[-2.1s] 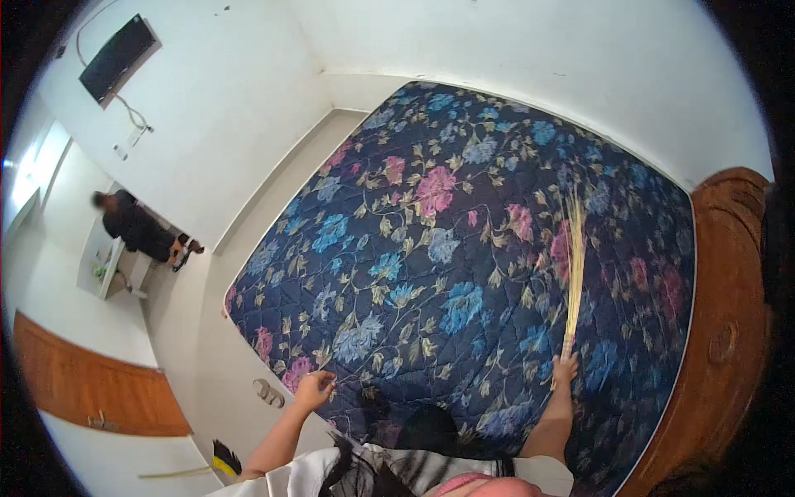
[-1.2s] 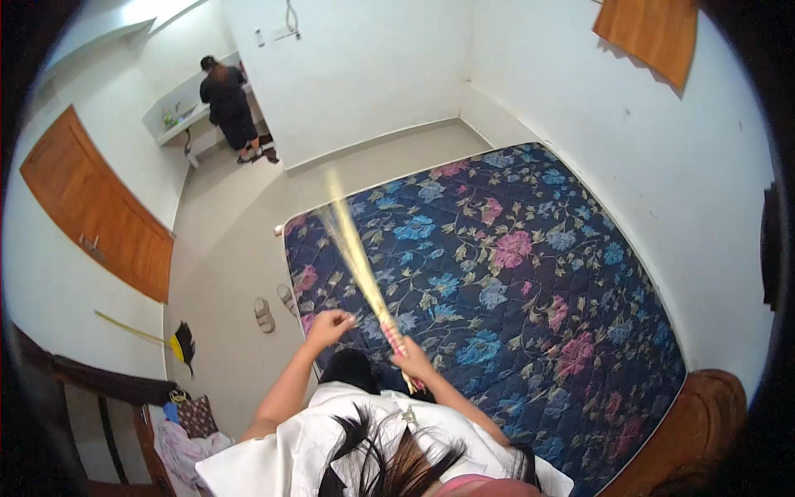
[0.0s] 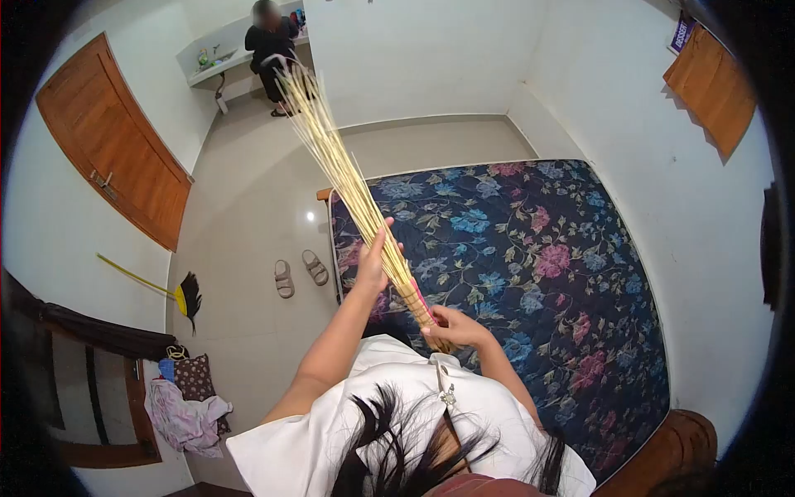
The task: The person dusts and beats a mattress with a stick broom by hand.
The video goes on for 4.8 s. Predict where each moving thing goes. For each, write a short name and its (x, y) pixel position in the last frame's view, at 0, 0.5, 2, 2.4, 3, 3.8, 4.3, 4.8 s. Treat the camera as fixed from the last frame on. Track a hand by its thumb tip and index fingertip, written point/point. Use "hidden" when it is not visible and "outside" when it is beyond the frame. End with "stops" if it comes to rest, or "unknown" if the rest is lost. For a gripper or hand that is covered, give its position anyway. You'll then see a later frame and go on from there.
straw-colored stick broom: (370, 224) (378, 247) (398, 209) (365, 238) (358, 246) (415, 225) (469, 205) (490, 164)
left hand: (381, 230)/(389, 221) (368, 237)/(373, 239) (340, 217)/(346, 219) (344, 217)/(349, 219) (334, 216)/(340, 217) (374, 221)/(378, 223) (391, 221)/(394, 222) (383, 234)/(386, 236)
right hand: (425, 331)/(423, 320) (435, 323)/(432, 314) (415, 263)/(421, 253) (398, 275)/(399, 267) (388, 275)/(384, 261) (437, 253)/(436, 250) (467, 235)/(470, 232) (466, 202)/(472, 196)

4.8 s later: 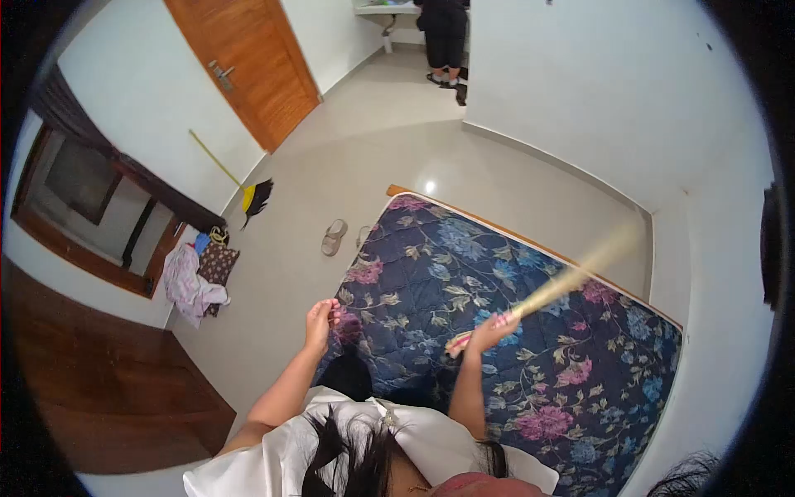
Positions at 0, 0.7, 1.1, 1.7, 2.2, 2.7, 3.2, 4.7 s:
straw-colored stick broom: (549, 292) (444, 282) (428, 225) (411, 208) (347, 253) (319, 297) (342, 304) (553, 331)
left hand: (328, 300)/(335, 303) (296, 282)/(303, 282) (291, 271)/(299, 274) (286, 257)/(292, 259) (294, 256)/(300, 258) (306, 262)/(311, 264) (299, 271)/(306, 273) (429, 306)/(434, 309)
right hand: (483, 316)/(498, 313) (418, 316)/(425, 313) (403, 282)/(415, 279) (382, 273)/(402, 258) (358, 307)/(370, 291) (334, 326)/(339, 311) (356, 338)/(360, 322) (511, 373)/(525, 369)

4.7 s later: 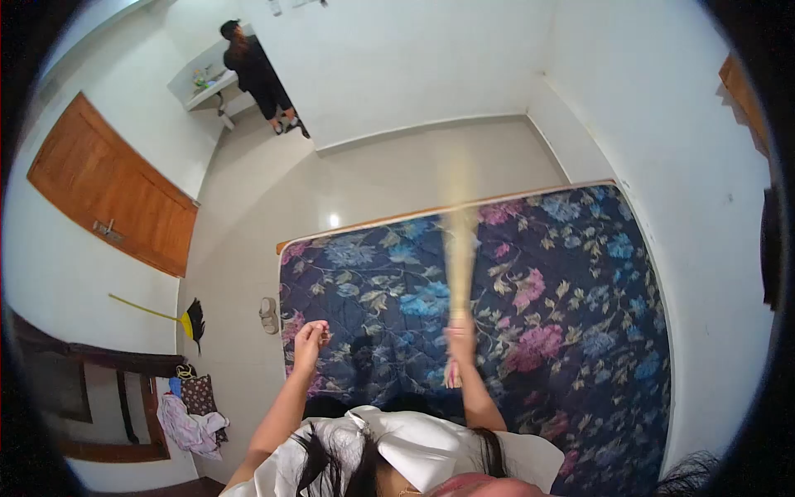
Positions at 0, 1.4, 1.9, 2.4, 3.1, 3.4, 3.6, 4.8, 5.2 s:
straw-colored stick broom: (460, 273) (444, 213) (337, 239) (356, 269) (342, 283) (589, 320) (453, 318) (528, 285) (626, 296)
left hand: (319, 324)/(325, 324) (323, 239)/(331, 239) (312, 221)/(323, 225) (319, 231)/(328, 237) (341, 260)/(350, 264) (375, 304)/(383, 308) (393, 315)/(400, 320) (440, 210)/(444, 215) (478, 204)/(480, 211)
right hand: (447, 331)/(460, 320) (423, 282)/(440, 268) (367, 280)/(372, 258) (374, 302)/(374, 296) (393, 330)/(394, 310) (542, 343)/(565, 345) (449, 368)/(454, 357) (499, 311)/(505, 310) (589, 310)/(603, 314)

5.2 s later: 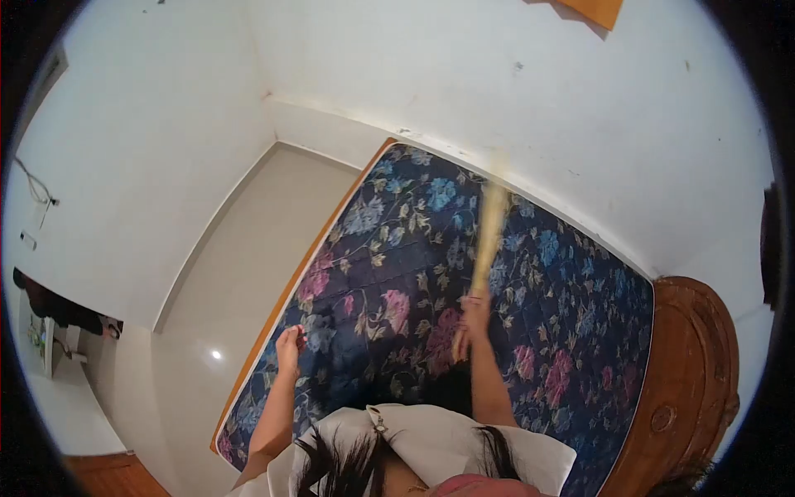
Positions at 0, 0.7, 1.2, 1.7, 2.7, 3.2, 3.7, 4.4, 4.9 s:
straw-colored stick broom: (484, 258) (504, 223) (410, 258) (406, 218) (400, 237) (468, 248) (503, 277) (400, 221) (459, 224)
left hand: (294, 327)/(302, 329) (395, 313)/(398, 313) (390, 281)/(395, 280) (355, 221)/(361, 224) (367, 216)/(373, 219) (397, 220)/(401, 224) (410, 228)/(413, 231) (386, 238)/(389, 240) (390, 227)/(393, 230)
right hand: (463, 301)/(477, 289) (493, 266)/(498, 262) (458, 286)/(449, 267) (423, 254)/(422, 246) (430, 276)/(427, 264) (452, 285)/(456, 285) (469, 299)/(482, 294) (419, 255)/(419, 247) (454, 257)/(459, 253)

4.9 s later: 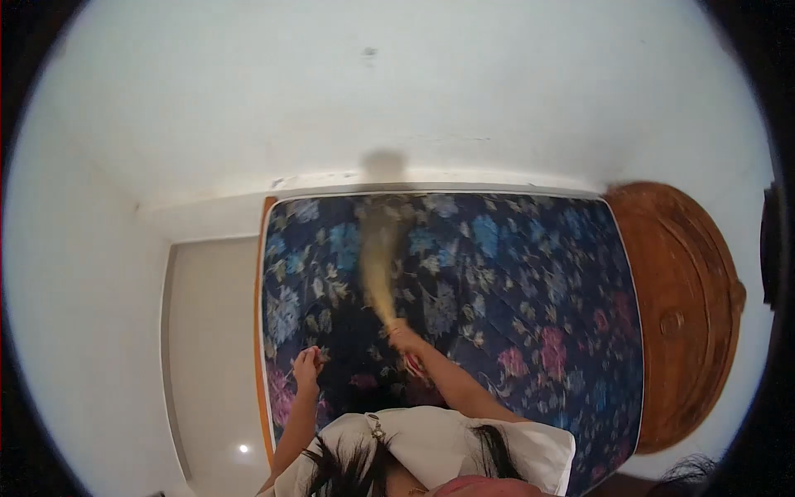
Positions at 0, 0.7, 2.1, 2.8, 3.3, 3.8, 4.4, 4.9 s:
straw-colored stick broom: (380, 291) (542, 296) (492, 223) (580, 244) (544, 239) (576, 255) (576, 264) (644, 336)
left hand: (312, 349)/(317, 349) (400, 327)/(401, 328) (518, 192)/(518, 196) (548, 211)/(549, 216) (547, 219)/(547, 222) (563, 235)/(562, 237) (599, 242)/(600, 244) (609, 239)/(609, 241)
right hand: (393, 331)/(396, 321) (510, 319)/(502, 311) (521, 258)/(514, 253) (571, 287)/(578, 280) (551, 272)/(553, 265) (568, 285)/(571, 277) (572, 302)/(572, 294) (620, 349)/(625, 353)

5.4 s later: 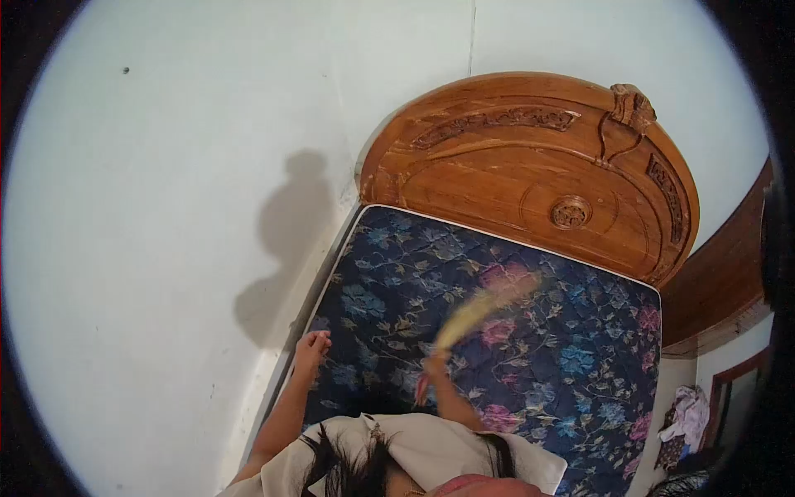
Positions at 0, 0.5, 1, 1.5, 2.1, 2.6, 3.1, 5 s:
straw-colored stick broom: (465, 319) (531, 342) (395, 300) (607, 448) (616, 489) (569, 407) (670, 384) (533, 345)
left hand: (324, 334)/(330, 335) (319, 317)/(318, 332) (346, 323)/(337, 339) (458, 365)/(450, 377) (548, 424)/(538, 426) (561, 426)/(554, 426) (652, 399)/(647, 404) (569, 308)/(560, 297)
right hand: (424, 380)/(416, 377) (487, 355)/(497, 354) (388, 354)/(397, 345) (586, 440)/(582, 444) (602, 474)/(599, 476) (560, 445)/(557, 446) (650, 430)/(648, 419) (547, 384)/(541, 383)

